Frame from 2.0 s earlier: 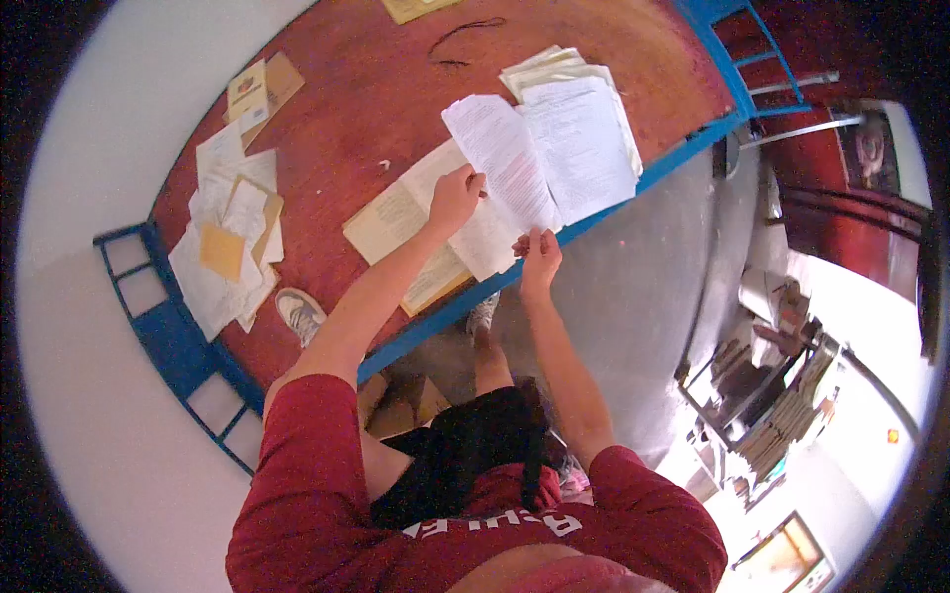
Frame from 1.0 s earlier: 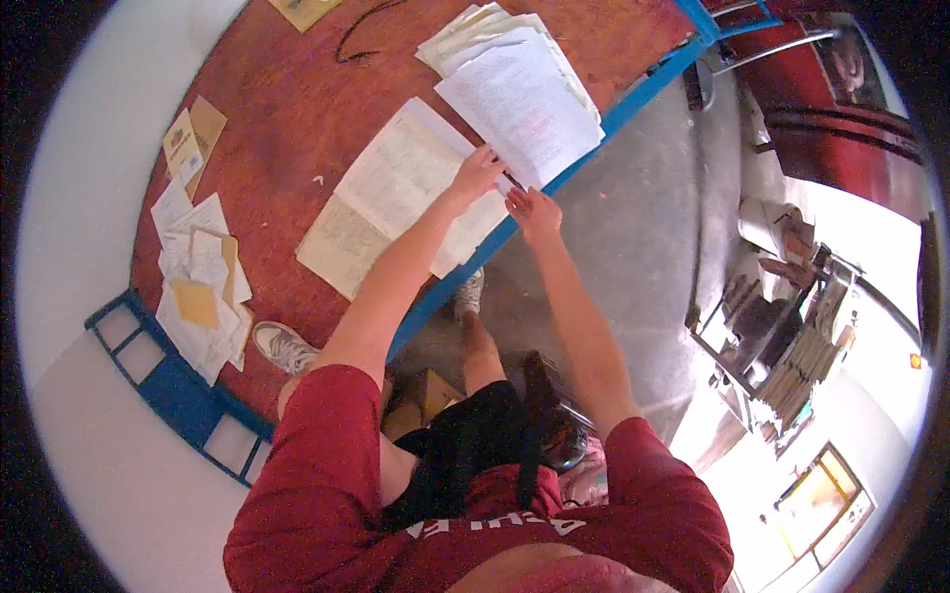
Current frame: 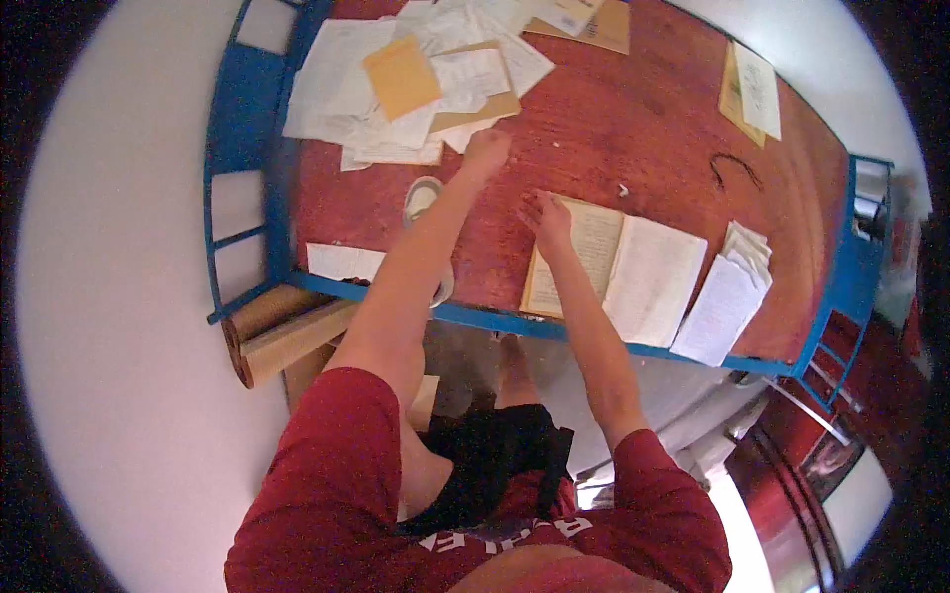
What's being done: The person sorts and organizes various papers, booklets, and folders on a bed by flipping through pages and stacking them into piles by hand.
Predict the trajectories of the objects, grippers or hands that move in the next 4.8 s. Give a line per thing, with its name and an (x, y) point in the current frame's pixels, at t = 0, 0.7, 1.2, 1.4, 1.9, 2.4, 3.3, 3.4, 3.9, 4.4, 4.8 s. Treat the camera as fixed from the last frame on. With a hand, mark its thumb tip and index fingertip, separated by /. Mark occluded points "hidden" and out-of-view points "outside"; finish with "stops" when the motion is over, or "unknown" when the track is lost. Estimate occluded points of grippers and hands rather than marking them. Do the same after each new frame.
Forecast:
brown paper-covered booklet: (482, 98) (478, 101) (477, 105) (497, 130) (491, 163) (511, 175) (538, 170) (540, 182) (561, 239) (576, 264) (589, 250)
left hand: (504, 136)/(510, 150) (459, 125)/(467, 138) (461, 119)/(477, 128) (475, 135)/(477, 136) (473, 175)/(474, 172) (482, 192)/(476, 198) (495, 160)/(508, 160) (502, 167)/(515, 165) (545, 197)/(543, 192) (563, 212)/(562, 205) (525, 203)/(520, 195)
right hand: (538, 195)/(532, 193) (523, 113)/(530, 109) (488, 137)/(492, 136) (504, 166)/(507, 167) (541, 186)/(529, 192) (544, 218)/(544, 215) (556, 236)/(540, 224) (561, 236)/(539, 222) (558, 298)/(564, 292) (550, 313)/(556, 313) (539, 306)/(542, 310)

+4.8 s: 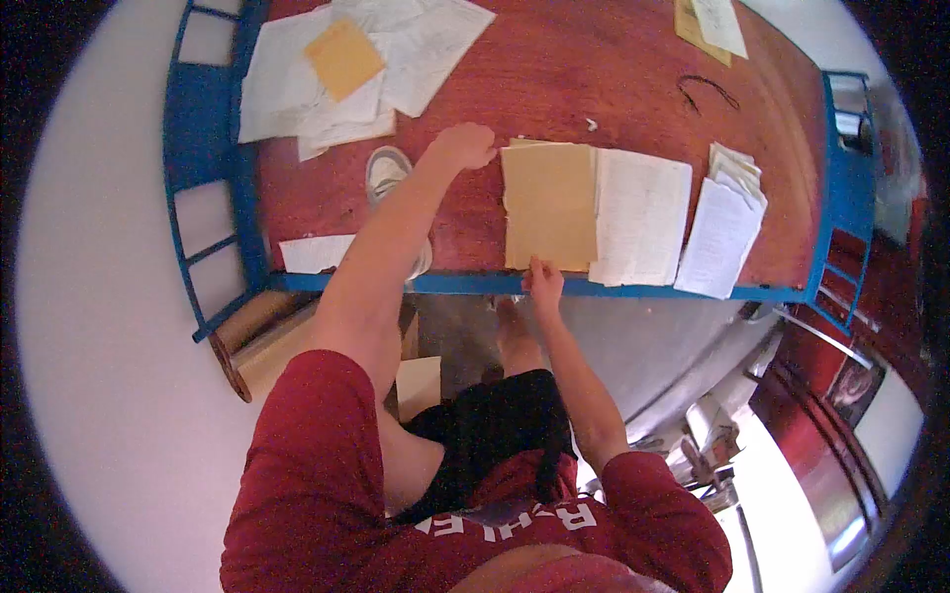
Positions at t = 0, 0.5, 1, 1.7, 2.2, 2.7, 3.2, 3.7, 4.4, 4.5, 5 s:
small yellow booklet: (343, 59) (343, 59) (345, 59) (414, 93) (533, 196) (537, 189) stops
large folded exam paper: (438, 52) (438, 52) (438, 52) (438, 52) (438, 52) (438, 52) (438, 52) (441, 51) (446, 52) (452, 60) (468, 43)
left hand: (488, 152)/(483, 147) (383, 124)/(378, 122) (348, 95)/(341, 97) (385, 107)/(381, 125) (479, 156)/(473, 155) (451, 121)/(437, 126) (402, 102)/(408, 110) (406, 112)/(399, 118) (429, 105)/(433, 109) (441, 115)/(446, 121) (401, 98)/(409, 118)
right hand: (527, 262)/(532, 266) (441, 157)/(443, 161) (390, 78)/(400, 71) (470, 125)/(475, 125) (567, 237)/(571, 237) (508, 184)/(508, 183) (446, 120)/(446, 121) (448, 111)/(446, 113) (453, 102)/(451, 110) (458, 107)/(462, 112) (496, 84)/(497, 85)

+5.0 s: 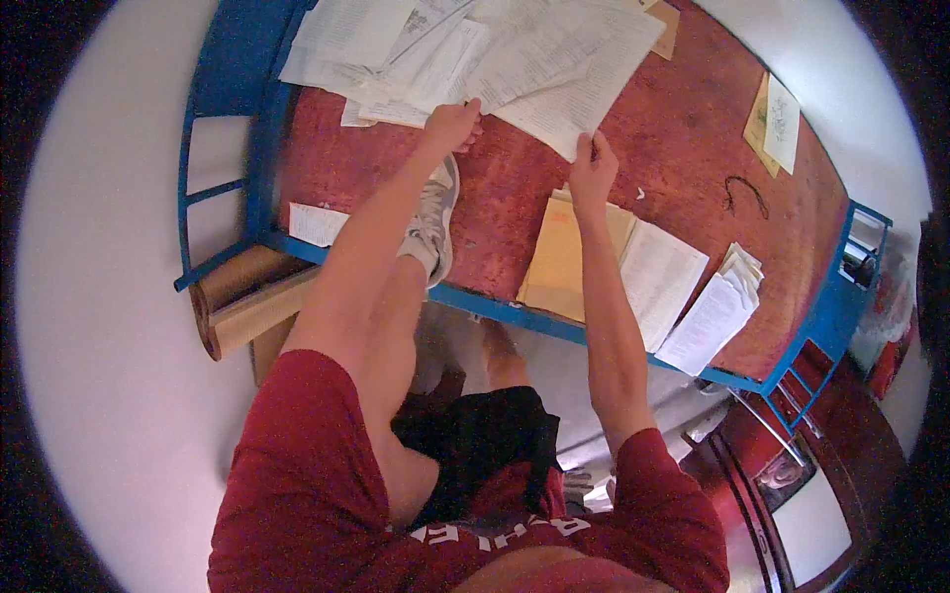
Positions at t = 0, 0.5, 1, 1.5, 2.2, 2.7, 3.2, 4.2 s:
large folded exam paper: (561, 71) (626, 132) (622, 265) (511, 339) (506, 371) (619, 469) (631, 483) (603, 450)
left hand: (477, 103)/(476, 125) (541, 90)/(533, 99) (505, 135)/(492, 155) (429, 361)/(429, 322) (431, 352)/(454, 325) (513, 484)/(526, 456) (597, 402)/(598, 378) (596, 440)/(601, 429)
right hand: (583, 134)/(581, 133) (664, 254)/(658, 238) (652, 349)/(645, 326) (579, 353)/(575, 336) (561, 398)/(554, 372) (595, 439)/(612, 424) (618, 496)/(629, 485) (582, 426)/(577, 410)

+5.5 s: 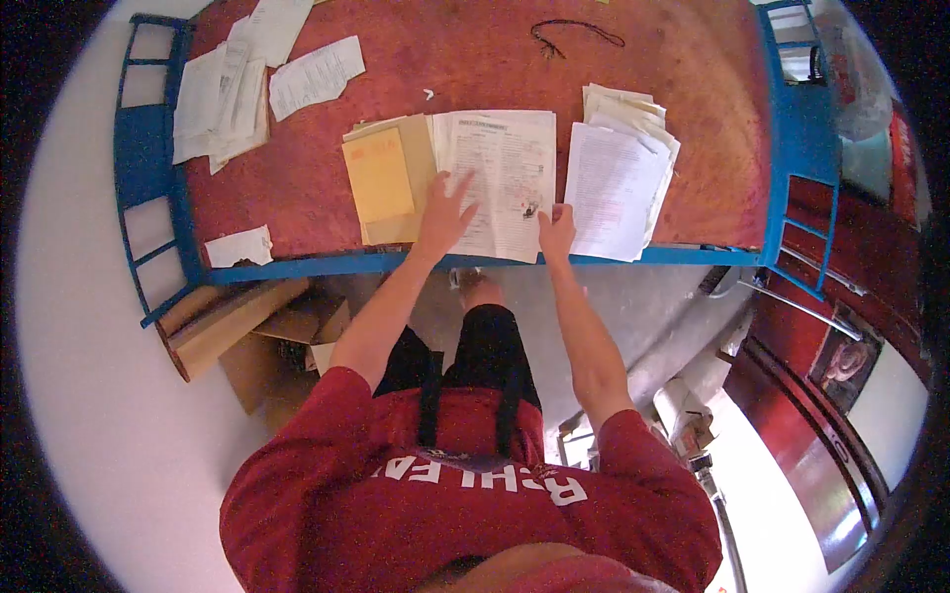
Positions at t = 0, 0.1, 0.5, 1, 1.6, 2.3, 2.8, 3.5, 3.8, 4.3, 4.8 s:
small torn printed sheet: (316, 77) (316, 77) (316, 77) (316, 77) (316, 77) (316, 77) (316, 77) (312, 71) (300, 77) (340, 132) (500, 197)
left hand: (477, 203)/(465, 174) (477, 215)/(476, 185) (482, 211)/(470, 178) (475, 200)/(452, 173) (462, 204)/(450, 183) (286, 163)/(296, 159) (290, 118)/(299, 121) (282, 109)/(291, 116) (259, 111)/(265, 110) (308, 149)/(320, 153) (470, 206)/(474, 201)
right hand: (541, 214)/(554, 207) (543, 214)/(554, 208) (554, 209)/(559, 188) (541, 222)/(560, 204) (496, 226)/(492, 203) (319, 137)/(317, 142) (322, 109)/(317, 111) (305, 94)/(314, 95) (313, 107)/(318, 108) (358, 182)/(363, 172) (525, 230)/(538, 221)

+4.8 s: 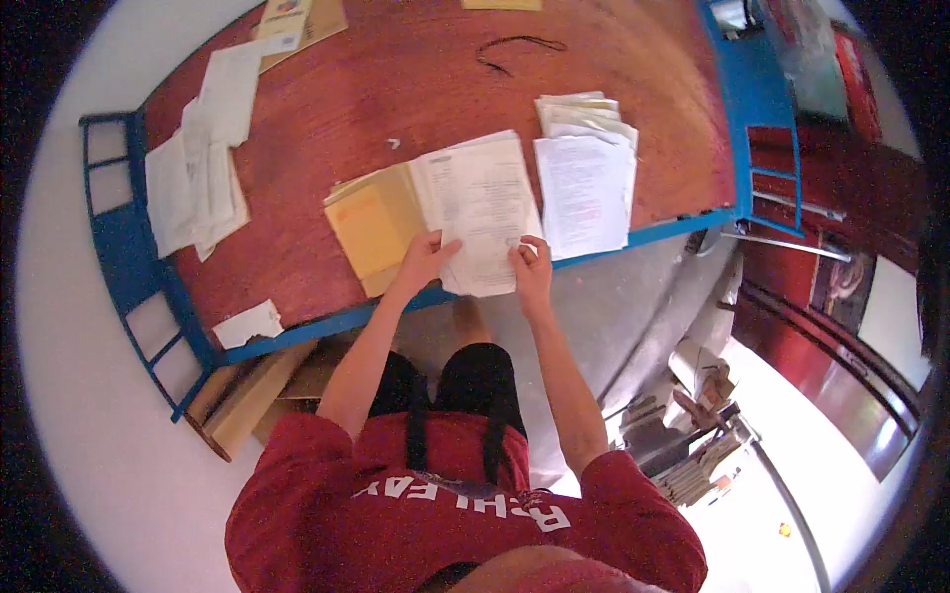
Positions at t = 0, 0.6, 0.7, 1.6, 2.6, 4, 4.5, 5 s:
white sheet with red print: (583, 196) (583, 196) (583, 196) (612, 184) (624, 172) hidden hidden hidden
small torn printed sheet: (484, 230) (577, 195) (570, 196) (574, 191) (586, 178) stops
off-white printed sheet: hidden hidden hidden hidden (227, 166) (201, 200) (219, 211) (272, 225)
left hand: (459, 245)/(462, 239) (569, 206)/(558, 185) (564, 201)/(550, 185) (560, 192)/(549, 177) (497, 222)/(494, 214) (224, 217)/(232, 216) (241, 239)/(251, 242) (266, 246)/(273, 244)
right hand: (513, 251)/(522, 240) (608, 220)/(613, 216) (599, 217)/(605, 210) (617, 201)/(634, 188) (533, 207)/(534, 185) (235, 208)/(242, 198) (251, 216)/(257, 207) (346, 227)/(349, 224)

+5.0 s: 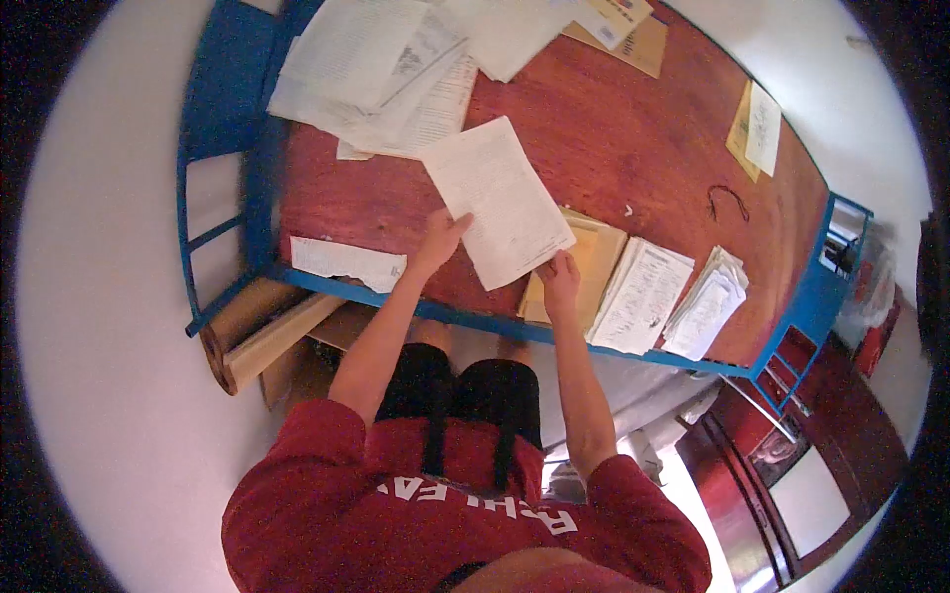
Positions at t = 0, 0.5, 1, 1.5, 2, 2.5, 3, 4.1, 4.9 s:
off-white printed sheet: (497, 203) (581, 272) (645, 312) (654, 306) (644, 300) stops
pink-edged printed booklet: (442, 107) (442, 107) (442, 107) (442, 107) (442, 107) (442, 107) (418, 114) (447, 186) (505, 225)
left hand: (471, 217)/(472, 216) (561, 283)/(557, 275) (624, 323)/(620, 317) (624, 326)/(638, 310) (582, 306)/(588, 290) (441, 209)/(442, 199) (410, 153)/(415, 159) (384, 207)/(399, 204) (463, 230)/(460, 205)
right hand: (557, 255)/(552, 248) (596, 316)/(600, 309) (638, 357)/(639, 353) (640, 347)/(651, 333) (607, 314)/(610, 301) (492, 229)/(488, 219) (465, 187)/(462, 184) (509, 245)/(514, 227) (536, 281)/(545, 261)

